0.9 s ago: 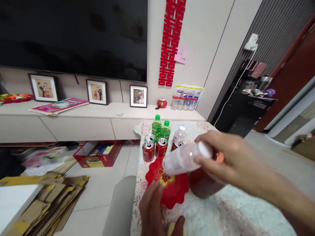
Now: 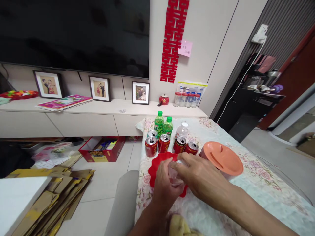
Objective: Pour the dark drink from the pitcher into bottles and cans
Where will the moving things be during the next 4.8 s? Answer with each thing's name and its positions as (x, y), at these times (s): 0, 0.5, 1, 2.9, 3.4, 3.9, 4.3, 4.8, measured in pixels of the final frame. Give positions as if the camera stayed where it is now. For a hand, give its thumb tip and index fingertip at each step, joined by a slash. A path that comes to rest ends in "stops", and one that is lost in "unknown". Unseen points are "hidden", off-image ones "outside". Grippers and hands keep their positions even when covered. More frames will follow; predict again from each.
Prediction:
clear plastic bottle: (174, 174) (173, 171) (172, 170) (173, 169) (176, 164) (179, 164) stops
white bottle cap: (181, 164) (179, 161) hidden (206, 211) stops
pitcher with orange lid: (220, 165) (220, 165) (220, 165) hidden hidden (221, 177) (215, 173) (217, 172)
left hand: (178, 178)/(170, 159) (179, 177)/(172, 159) (176, 169)/(170, 157) (178, 177)/(170, 161) (177, 172)/(180, 158) (178, 173)/(177, 153) (180, 176)/(179, 155) (182, 175)/(179, 153)
right hand: (192, 175)/(180, 178) (193, 176)/(176, 172) (183, 187)/(170, 180) unknown

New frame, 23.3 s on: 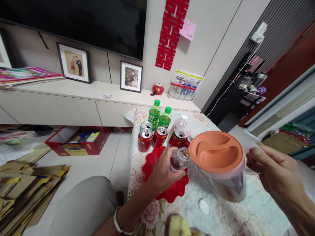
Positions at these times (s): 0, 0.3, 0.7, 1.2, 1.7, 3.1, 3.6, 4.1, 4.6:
pitcher with orange lid: (218, 164) (218, 164) (218, 164) (218, 164) (218, 164) (217, 164) (216, 164) (216, 164) (223, 168)
right hand: (248, 146)/(255, 164) (247, 147)/(255, 163) (246, 146)/(255, 163) (247, 146)/(255, 163) (246, 147)/(255, 163) (244, 151)/(247, 165) unknown

